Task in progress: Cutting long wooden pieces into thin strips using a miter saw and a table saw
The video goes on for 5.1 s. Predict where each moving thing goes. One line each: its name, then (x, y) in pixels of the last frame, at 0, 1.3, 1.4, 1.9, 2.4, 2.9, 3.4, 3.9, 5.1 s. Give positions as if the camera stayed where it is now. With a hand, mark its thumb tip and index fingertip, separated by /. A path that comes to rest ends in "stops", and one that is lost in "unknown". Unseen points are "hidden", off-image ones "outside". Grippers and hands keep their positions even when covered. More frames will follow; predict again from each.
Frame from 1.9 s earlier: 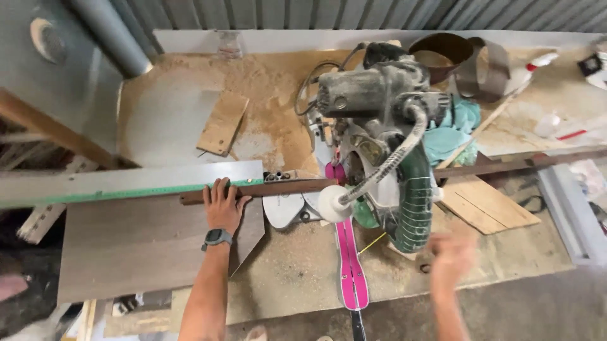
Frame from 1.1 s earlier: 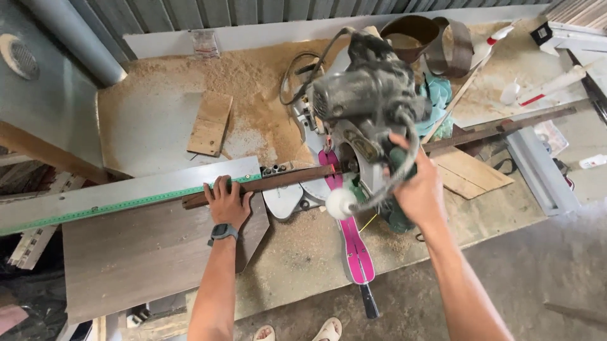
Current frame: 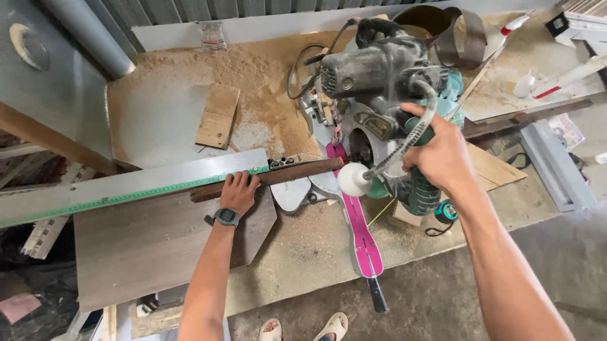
dark brown wooden strip: (269, 177) (272, 174) (271, 175) (269, 174) (269, 175) (270, 174) (270, 174) (269, 174) (253, 200)
miter saw head with green handle: (389, 109) (395, 111) (395, 113) (382, 139) (388, 127) (383, 139) (381, 141) (381, 145) (388, 102)
left hand: (259, 180)/(252, 182) (273, 178)/(266, 166) (272, 176)/(270, 155) (270, 178)/(268, 153) (272, 180)/(257, 148) unknown
right hand: (404, 168)/(400, 114) (403, 164)/(404, 110) (399, 162)/(406, 116) (388, 199)/(397, 149) (393, 177)/(415, 126) (393, 196)/(419, 151) (386, 195)/(416, 156) (384, 203)/(414, 166) (425, 149)/(452, 87)

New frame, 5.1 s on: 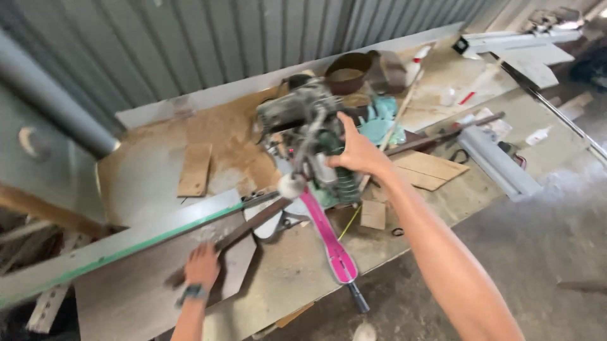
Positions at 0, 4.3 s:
dark brown wooden strip: (232, 238) outside
left hand: (216, 258)/(213, 246) outside
right hand: (338, 160)/(347, 114) outside

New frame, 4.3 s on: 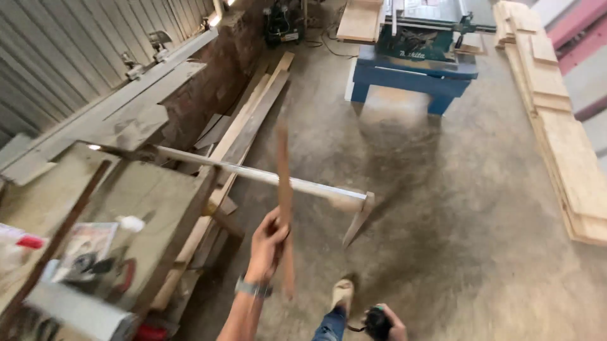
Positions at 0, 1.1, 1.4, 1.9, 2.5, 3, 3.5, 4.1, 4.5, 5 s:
dark brown wooden strip: (285, 204) (478, 12) outside (430, 18) (430, 18) (414, 12) (412, 5) stops
teal tape measure: (377, 323) (476, 19) (471, 4) (483, 14) (486, 23) (479, 5) stops
metal table saw rip fence: (462, 11) (462, 11) (462, 11) (462, 11) (462, 11) (462, 11) (457, 24) (459, 22) (447, 23) (431, 22)
left hand: (284, 231)/(280, 211) (470, 18)/(474, 27) (441, 3)/(447, 7) (429, 20)/(427, 25) (431, 27)/(426, 21) (416, 22)/(411, 17) (469, 13)/(457, 9) (470, 15)/(457, 13) (458, 16)/(446, 11) (442, 12)/(431, 9)
right hand: (383, 319)/(374, 311) (474, 13)/(478, 10) (467, 2)/outside (481, 5)/(479, 10) (481, 16)/(489, 16) (474, 6)/outside (452, 53)/(453, 57) (459, 48)/(466, 49) (447, 50)/(453, 49) (431, 50)/(440, 49)

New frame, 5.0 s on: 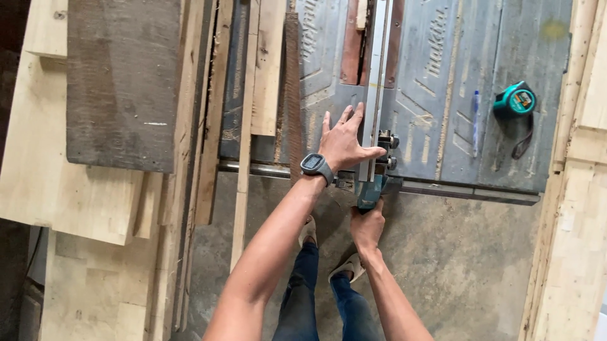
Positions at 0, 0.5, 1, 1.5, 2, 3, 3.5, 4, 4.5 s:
dark brown wooden strip: (294, 109) (294, 109) (294, 109) (294, 109) (294, 109) (353, 145) stops
metal table saw rip fence: (376, 90) (379, 94) (381, 87) (384, 78) (380, 80) stops
left hand: (384, 152)/(360, 104) (388, 152)/(365, 104) (388, 153)/(367, 105) (387, 147)/(366, 107) (360, 123)/(340, 95) (356, 168)/(347, 131) (355, 166)/(349, 130) (356, 160)/(347, 132) (383, 151)/(359, 120)

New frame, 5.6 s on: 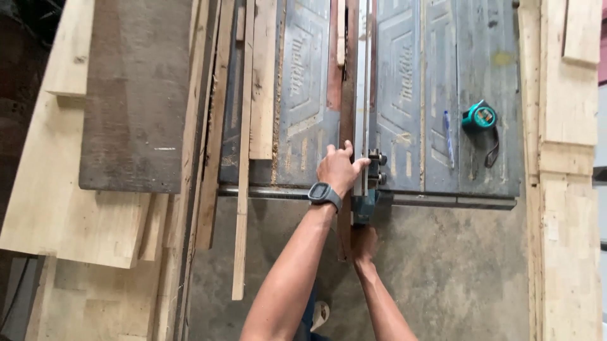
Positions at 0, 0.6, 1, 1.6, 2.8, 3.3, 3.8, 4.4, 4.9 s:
dark brown wooden strip: (346, 161) (346, 156) (347, 148) (348, 149) (351, 127) (350, 123) (303, 134) (299, 138) (299, 138)
left hand: (370, 160)/(349, 143) (370, 160)/(350, 143) (370, 160)/(337, 140) (356, 159)/(335, 147) (350, 222)/(337, 182) (348, 220)/(336, 183) (315, 182)/(298, 155) (371, 154)/(364, 122) (369, 156)/(364, 122)

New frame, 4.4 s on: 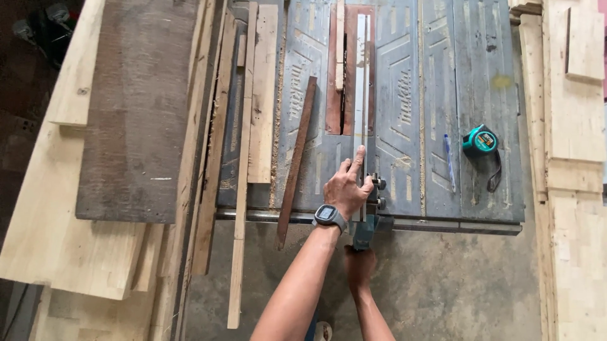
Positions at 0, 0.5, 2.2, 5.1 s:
dark brown wooden strip: (297, 161) (297, 161) (297, 161) (245, 222)
metal table saw rip fence: (361, 128) (361, 135) (351, 140) (351, 140)
left hand: (370, 178)/(362, 146) (367, 180)/(362, 147) (355, 260)/(344, 221) unknown
right hand: (348, 251)/(355, 259) (347, 243)/(351, 253) (315, 243)/(312, 248) outside/(214, 324)

